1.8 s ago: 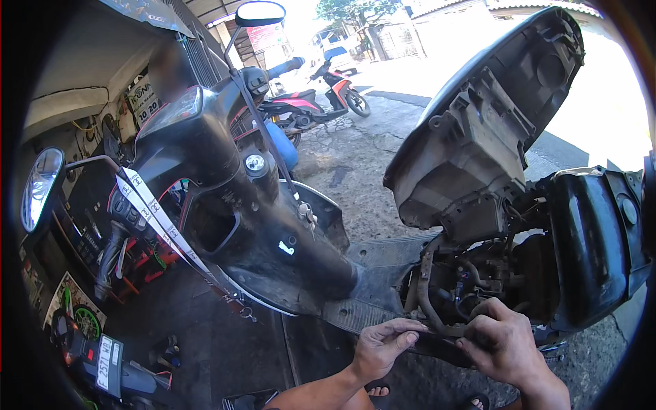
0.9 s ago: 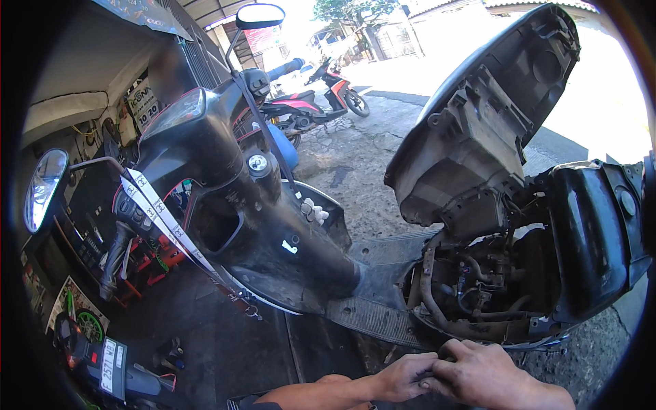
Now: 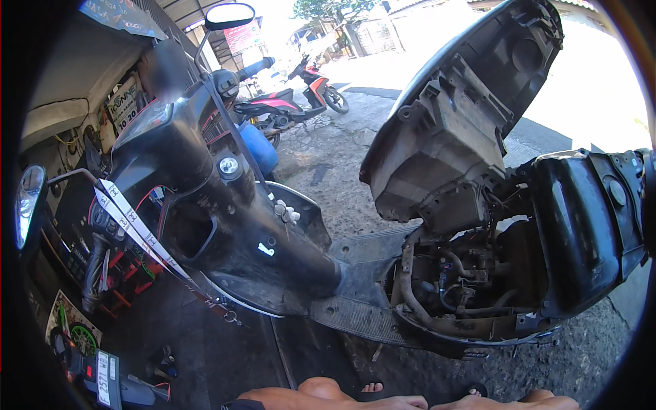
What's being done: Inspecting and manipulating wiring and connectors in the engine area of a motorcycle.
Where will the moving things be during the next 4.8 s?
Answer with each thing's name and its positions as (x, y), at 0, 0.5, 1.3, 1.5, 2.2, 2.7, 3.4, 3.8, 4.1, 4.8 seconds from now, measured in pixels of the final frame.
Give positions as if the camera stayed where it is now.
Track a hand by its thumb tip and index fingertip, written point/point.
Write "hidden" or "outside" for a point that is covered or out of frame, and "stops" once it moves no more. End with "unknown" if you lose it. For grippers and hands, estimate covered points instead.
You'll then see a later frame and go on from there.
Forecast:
short black tape strip: hidden hidden (411, 354) (432, 351) hidden hidden hidden hidden hidden hidden
left hand: outside/(416, 408) outside/(402, 408) (402, 372)/(420, 321) (420, 370)/(439, 312) (408, 332)/(417, 292) (426, 296)/(429, 287) (448, 292)/(451, 283) (458, 300)/(456, 276) (466, 296)/(458, 266) (476, 297)/(456, 267)
right hand: outside (560, 316)/(583, 266) (551, 243)/(552, 230) (439, 339)/(434, 327) (465, 327)/(468, 323) (469, 273)/(473, 269) (464, 276)/(471, 275) (467, 272)/(456, 251) (467, 273)/(464, 262) (462, 269)/(465, 267)

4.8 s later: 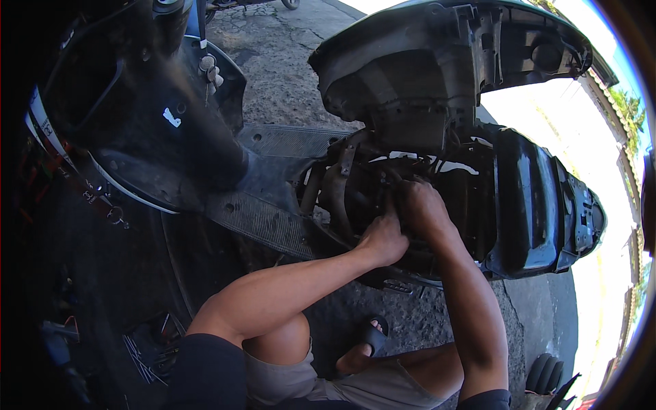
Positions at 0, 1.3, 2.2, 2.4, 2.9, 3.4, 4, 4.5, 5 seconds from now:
left hand: (405, 228)/(387, 189) (411, 233)/(393, 190) (400, 234)/(396, 202) (391, 231)/(392, 221) (372, 210)/(377, 197) (348, 215)/(352, 207) (340, 200)/(338, 197) (352, 202)/(351, 196) (360, 197)/(357, 190)
right hand: (397, 194)/(398, 192) (404, 173)/(406, 172) (404, 191)/(411, 192) (411, 195)/(416, 194) (392, 217)/(396, 216) (365, 217)/(368, 215) (356, 210)/(357, 206) (374, 217)/(378, 210) (380, 215)/(383, 208)

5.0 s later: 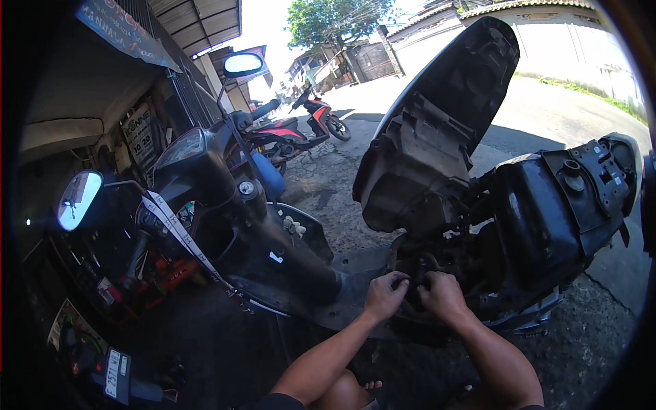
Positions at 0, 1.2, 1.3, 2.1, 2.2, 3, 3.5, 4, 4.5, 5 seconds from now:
small black wiring connector with red lead: hidden (428, 280) (428, 281) (426, 270) (427, 269) (432, 271) (431, 271) (430, 270) (423, 268) (420, 271)
left hand: (406, 281)/(406, 277) (413, 281)/(415, 278) (413, 281)/(414, 277) (412, 268)/(412, 265) (413, 267)/(413, 264) (425, 259)/(419, 261) (427, 260)/(419, 262) (427, 257)/(421, 258) (419, 269)/(418, 264) (415, 271)/(415, 266)
right hand: (419, 288)/(423, 283) (435, 292)/(438, 286) (434, 291)/(438, 286) (431, 279)/(433, 276) (431, 280)/(433, 275) (442, 273)/(437, 271) (439, 274)/(435, 271) (439, 272)/(436, 269) (424, 293)/(419, 289) (403, 361)/(405, 355)

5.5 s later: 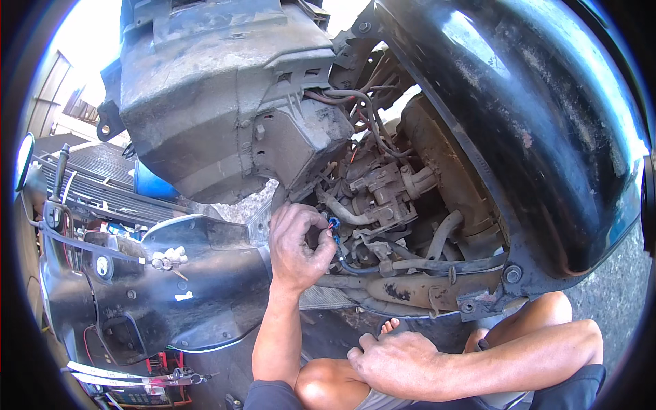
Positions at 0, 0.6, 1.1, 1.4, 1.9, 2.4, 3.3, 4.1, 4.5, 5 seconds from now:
small black wiring connector with red lead: (332, 224) (335, 224) hidden hidden hidden hidden (324, 231) (347, 222) (351, 216) (344, 212)
left hand: (323, 233)/(320, 226) (329, 232)/(326, 227) (344, 229)/(340, 222) (344, 231)/(338, 220) (349, 226)/(345, 213) (346, 228)/(346, 218) (358, 284)/(375, 278) (336, 198)/(332, 201) (342, 194)/(331, 193) (337, 188)/(327, 190)
right hand: (370, 365)/(370, 356) (371, 365)/(368, 352) (379, 354)/(374, 340) (376, 339)/(366, 323) (373, 316)/(359, 299) (378, 309)/(364, 299) (376, 287)/(371, 276) (360, 223)/(363, 201) (358, 218)/(365, 205) (359, 217)/(369, 208)

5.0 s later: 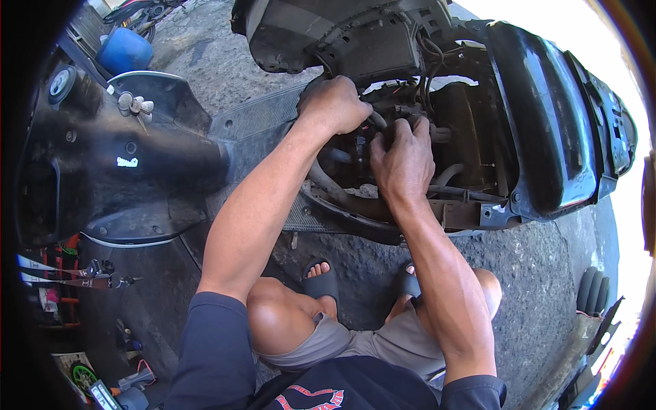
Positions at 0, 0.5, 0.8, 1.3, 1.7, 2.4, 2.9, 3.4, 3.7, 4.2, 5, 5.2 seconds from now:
left hand: (363, 108)/(347, 107) (363, 115)/(350, 109) (360, 114)/(342, 110) (357, 118)/(357, 114) (357, 118)/(357, 119) (353, 120)/(358, 120) (350, 123)/(362, 122) (350, 126)/(364, 123) (353, 124)/(363, 116) (370, 161)/(348, 146) (347, 151)/(339, 154) (363, 159)/(343, 158)
right hand: (382, 136)/(393, 134) (379, 137)/(391, 133) (379, 138)/(390, 134) (379, 139)/(386, 132) (379, 140)/(381, 132) (377, 147)/(372, 141) (380, 147)/(371, 138) (389, 150)/(372, 134) (389, 150)/(372, 135) (382, 131)/(371, 115) (372, 130)/(362, 119) (375, 131)/(365, 119)

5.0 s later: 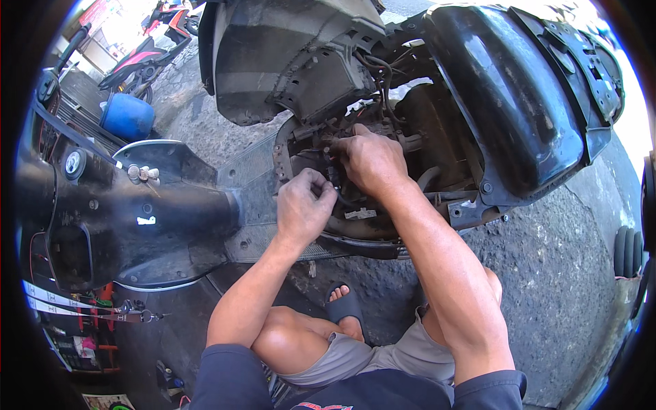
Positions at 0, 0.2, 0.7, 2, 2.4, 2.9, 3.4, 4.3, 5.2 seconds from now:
left hand: (327, 182)/(321, 185) (343, 186)/(326, 188) (342, 185)/(335, 187) (369, 206)/(362, 202) (388, 226)/(380, 220) (364, 214)/(357, 209) (313, 182)/(314, 171) (320, 179)/(320, 164) (323, 179)/(319, 168)
right hand: (346, 157)/(336, 148) (350, 157)/(339, 148) (350, 156)/(341, 149) (356, 163)/(368, 163) (361, 148)/(373, 148) (363, 159)/(369, 152) (360, 155)/(367, 151) (360, 155)/(365, 153) (357, 152)/(361, 153)

